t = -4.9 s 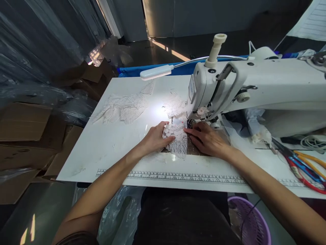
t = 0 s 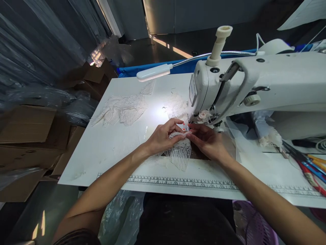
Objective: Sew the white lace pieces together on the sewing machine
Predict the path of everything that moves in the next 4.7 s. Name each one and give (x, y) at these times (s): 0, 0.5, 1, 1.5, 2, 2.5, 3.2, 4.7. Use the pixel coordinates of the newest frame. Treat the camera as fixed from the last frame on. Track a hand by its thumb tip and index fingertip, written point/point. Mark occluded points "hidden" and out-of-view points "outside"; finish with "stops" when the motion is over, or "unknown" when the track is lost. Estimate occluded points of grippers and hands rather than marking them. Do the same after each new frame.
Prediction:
left hand: (186, 139)/(185, 125) (188, 143)/(185, 125) (189, 139)/(184, 126) (186, 132)/(183, 123) (184, 138)/(185, 139) (181, 146)/(186, 136) (179, 144)/(186, 135) (183, 147)/(186, 135)
right hand: (188, 136)/(188, 128) (188, 136)/(187, 129) (188, 136)/(186, 129) (194, 156)/(183, 152) (199, 151)/(189, 148) (197, 158)/(184, 155) (196, 160)/(185, 156) (196, 148)/(186, 146)

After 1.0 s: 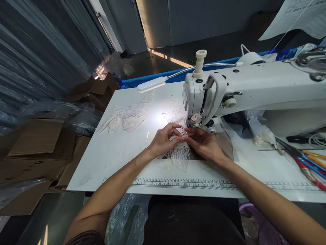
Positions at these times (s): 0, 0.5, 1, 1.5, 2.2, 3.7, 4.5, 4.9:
left hand: (186, 140)/(182, 129) (184, 135)/(182, 127) (183, 140)/(184, 141) (181, 148)/(185, 138) (179, 146)/(185, 137) (182, 149)/(185, 138) (181, 148)/(186, 137) (180, 148)/(185, 137)
right hand: (186, 138)/(184, 132) (193, 157)/(183, 153) (198, 152)/(189, 149) (196, 158)/(184, 156) (195, 160)/(184, 157) (195, 149)/(185, 147) (194, 152)/(185, 148) (195, 152)/(188, 151)

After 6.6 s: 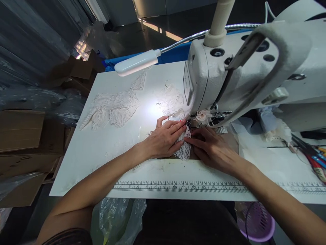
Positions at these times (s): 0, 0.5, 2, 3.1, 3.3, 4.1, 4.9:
white lace piece: (183, 142) (183, 142) (182, 134) (181, 133) (178, 130) (181, 133) (183, 132)
left hand: (183, 143)/(187, 131) (183, 143)/(188, 130) (183, 151)/(187, 142) (181, 130)/(181, 133) (177, 121)/(178, 124) (182, 144)/(184, 145) (186, 146)/(188, 145)
right hand: (195, 148)/(185, 141) (194, 147)/(184, 141) (213, 143)/(202, 134) (197, 151)/(188, 145) (188, 159)/(179, 145) (191, 162)/(184, 154) (201, 147)/(194, 147)

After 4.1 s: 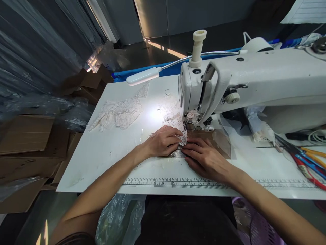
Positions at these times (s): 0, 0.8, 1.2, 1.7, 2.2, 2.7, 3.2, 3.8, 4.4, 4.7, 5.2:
white lace piece: (178, 133) (180, 133) (178, 131) (177, 130) (177, 126) (177, 124) (178, 126) (177, 126) (176, 124) (175, 121) (174, 119)
left hand: (179, 143)/(181, 144) (183, 144)/(184, 144) (183, 146)/(183, 146) (184, 147)/(184, 145) (182, 140)/(184, 139) (182, 135)/(180, 136) (183, 141)/(182, 142) (183, 145)/(183, 144) (183, 146)/(184, 140) (182, 145)/(184, 137) (183, 143)/(184, 132)
right hand: (187, 160)/(181, 153) (195, 145)/(190, 146) (195, 141)/(186, 137) (194, 143)/(184, 138) (192, 139)/(185, 132) (194, 143)/(185, 138) (197, 142)/(186, 139) (195, 142)/(184, 137) (193, 138)/(185, 132) stops

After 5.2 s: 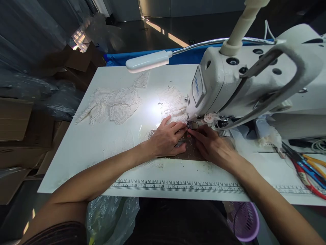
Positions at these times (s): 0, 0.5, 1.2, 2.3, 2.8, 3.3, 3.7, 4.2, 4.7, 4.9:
white lace piece: (178, 117) (178, 115) (175, 110) stops
white lace piece: hidden hidden hidden hidden (161, 153) (177, 148) (174, 175) (188, 145) (186, 145) (185, 148)
left hand: (187, 144)/(188, 132) (187, 143)/(190, 128) (185, 131)/(188, 118) (153, 96)/(161, 89) (165, 145)/(163, 145) (167, 162)/(168, 153) (182, 186)/(179, 182) (170, 139)/(169, 131) (169, 135)/(167, 129) (180, 143)/(178, 135)
right hand: (198, 140)/(188, 131) (206, 126)/(200, 127) (222, 178)/(209, 165) unknown

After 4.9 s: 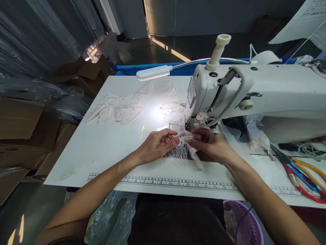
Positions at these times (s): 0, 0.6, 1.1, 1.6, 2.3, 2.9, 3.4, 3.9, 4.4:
white lace piece: (182, 146) (175, 149) (174, 149) (175, 151) (176, 151) (176, 148) stops
left hand: (177, 141)/(177, 135) (171, 147)/(175, 131) (170, 144)/(174, 133) (171, 151)/(176, 140) (175, 150)/(175, 138) (174, 148)/(175, 140) (171, 147)/(176, 137) (170, 144)/(176, 131) (170, 144)/(175, 129)
right hand: (189, 140)/(190, 136) (190, 147)/(181, 139) (190, 147)/(180, 137) (192, 149)/(179, 140) (190, 148)/(181, 142) (192, 145)/(184, 138) (189, 144)/(181, 137) (194, 145)/(184, 137) (192, 151)/(181, 144)

